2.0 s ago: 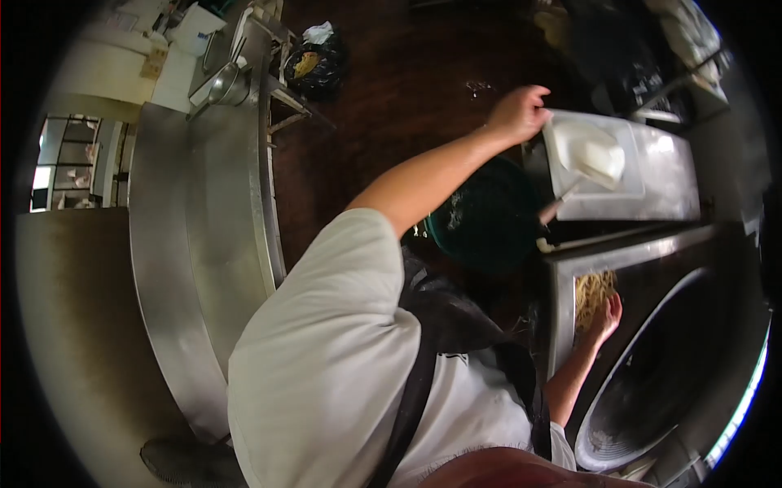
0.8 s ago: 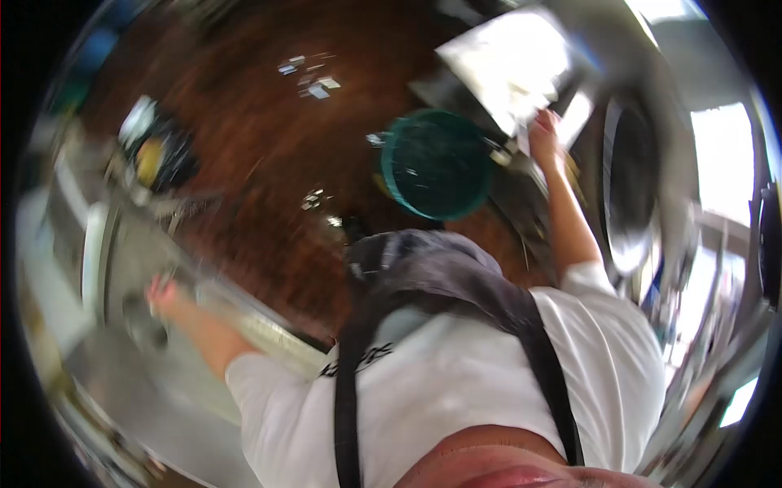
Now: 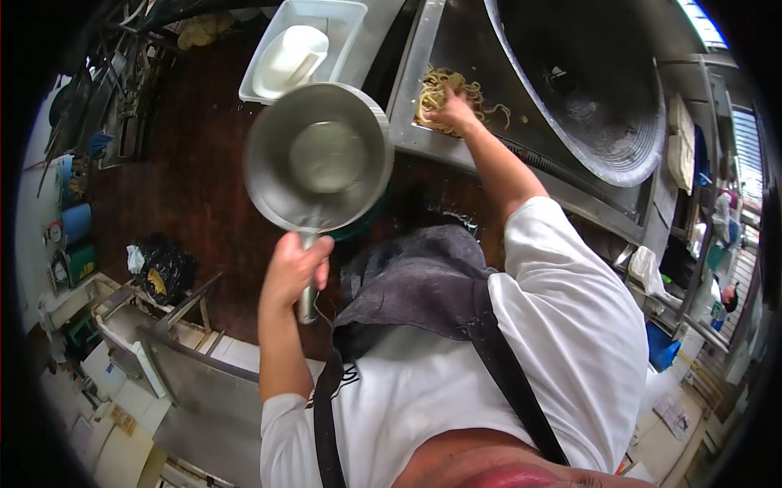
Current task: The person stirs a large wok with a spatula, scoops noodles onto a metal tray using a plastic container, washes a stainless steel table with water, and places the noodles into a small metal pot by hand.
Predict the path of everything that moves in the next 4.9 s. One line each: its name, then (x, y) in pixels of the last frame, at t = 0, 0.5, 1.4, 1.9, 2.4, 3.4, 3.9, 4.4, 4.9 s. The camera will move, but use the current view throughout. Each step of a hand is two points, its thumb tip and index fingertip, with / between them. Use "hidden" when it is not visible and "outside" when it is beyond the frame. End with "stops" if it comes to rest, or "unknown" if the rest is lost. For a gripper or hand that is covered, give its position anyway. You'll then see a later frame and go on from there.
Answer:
small metal pot with handle: (319, 159) (469, 84) (487, 95) (493, 105) (460, 106) (480, 101) (482, 98) (448, 111) (440, 115)
bunch of thick yellow noodles: (445, 95) (452, 100) (439, 106) (446, 113) (411, 119) (422, 116) (433, 112) (410, 128) (408, 133)
left hand: (326, 237)/(319, 243) (434, 154)/(415, 167) (447, 159)/(431, 164) (451, 176)/(445, 176) (435, 186)/(428, 195) (439, 170)/(426, 175) (443, 168)/(433, 173) (428, 187)/(419, 192) (427, 194)/(419, 201)
right hand: (428, 118)/(447, 83) (463, 108)/(460, 96) (471, 120)/(464, 104) (499, 122)/(507, 108) (450, 88)/(459, 70) (499, 63)/(498, 49) (507, 128)/(508, 120) (456, 92)/(460, 79) (427, 116)/(419, 100)

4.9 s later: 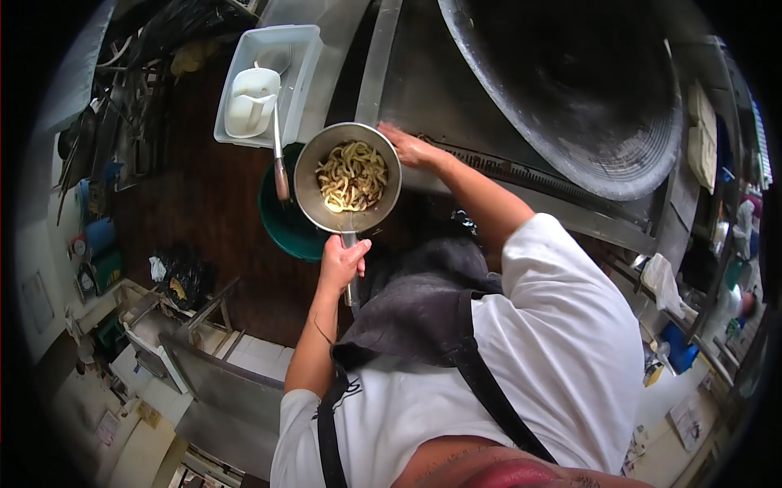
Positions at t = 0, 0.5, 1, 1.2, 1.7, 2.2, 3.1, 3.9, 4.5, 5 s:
small metal pot with handle: (348, 178) (349, 180) (343, 182) (348, 172) (356, 159) (362, 160) (338, 195) (342, 185) (353, 185) (348, 183)
bunch of thick yellow noodles: (352, 176) (352, 179) (346, 183) (349, 175) (356, 167) (363, 164) (342, 194) (344, 189) (355, 186) (353, 185)
left hand: (368, 242)/(362, 249) (368, 243)/(362, 252) (364, 242)/(357, 249) (367, 234)/(359, 241) (376, 222)/(366, 222) (374, 226)/(364, 232) (360, 256)/(355, 262) (359, 247)/(351, 251) stops
right hand: (382, 147)/(375, 129) (389, 144)/(405, 128) (382, 146)/(381, 136) (400, 125)/(399, 117) (362, 140)/(363, 126) (479, 154)/(477, 151) (376, 158)/(378, 146) (352, 133)/(358, 142) (500, 160)/(504, 155) (507, 160)/(508, 152)

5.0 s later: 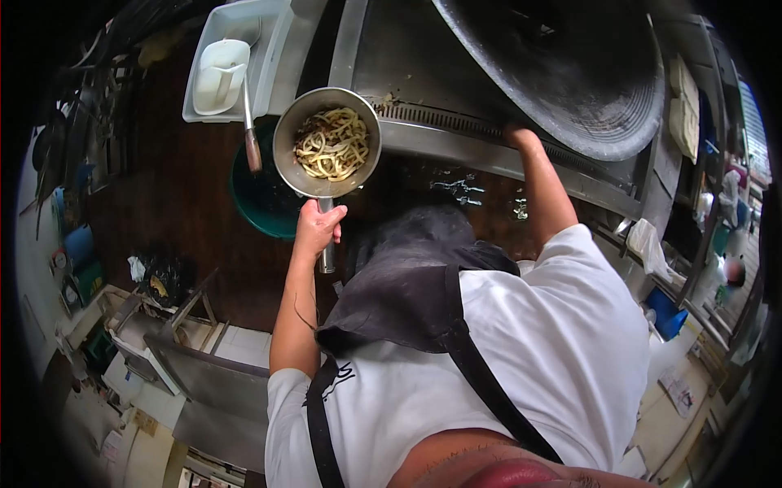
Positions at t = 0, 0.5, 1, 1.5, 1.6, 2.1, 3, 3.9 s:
small metal pot with handle: (326, 143) (326, 145) (323, 153) (322, 153) (321, 154) (323, 153) (312, 178) (311, 184)
bunch of thick yellow noodles: (331, 144) (331, 145) (328, 153) (326, 153) (326, 154) (327, 154) (317, 178) (317, 183)
left hand: (345, 207)/(337, 213) (347, 209)/(340, 213) (347, 214)/(342, 219) (347, 215)/(340, 221) (348, 215)/(341, 221) (349, 214)/(342, 218) (340, 240)/(335, 246) (341, 242)/(335, 249)
right hand: (489, 121)/(489, 113) (430, 76)/(438, 64) (386, 83)/(383, 64) (401, 99)/(404, 96) (393, 102)/(402, 100) (351, 115)/(361, 112) (336, 93)/(327, 79) (353, 115)/(358, 119)

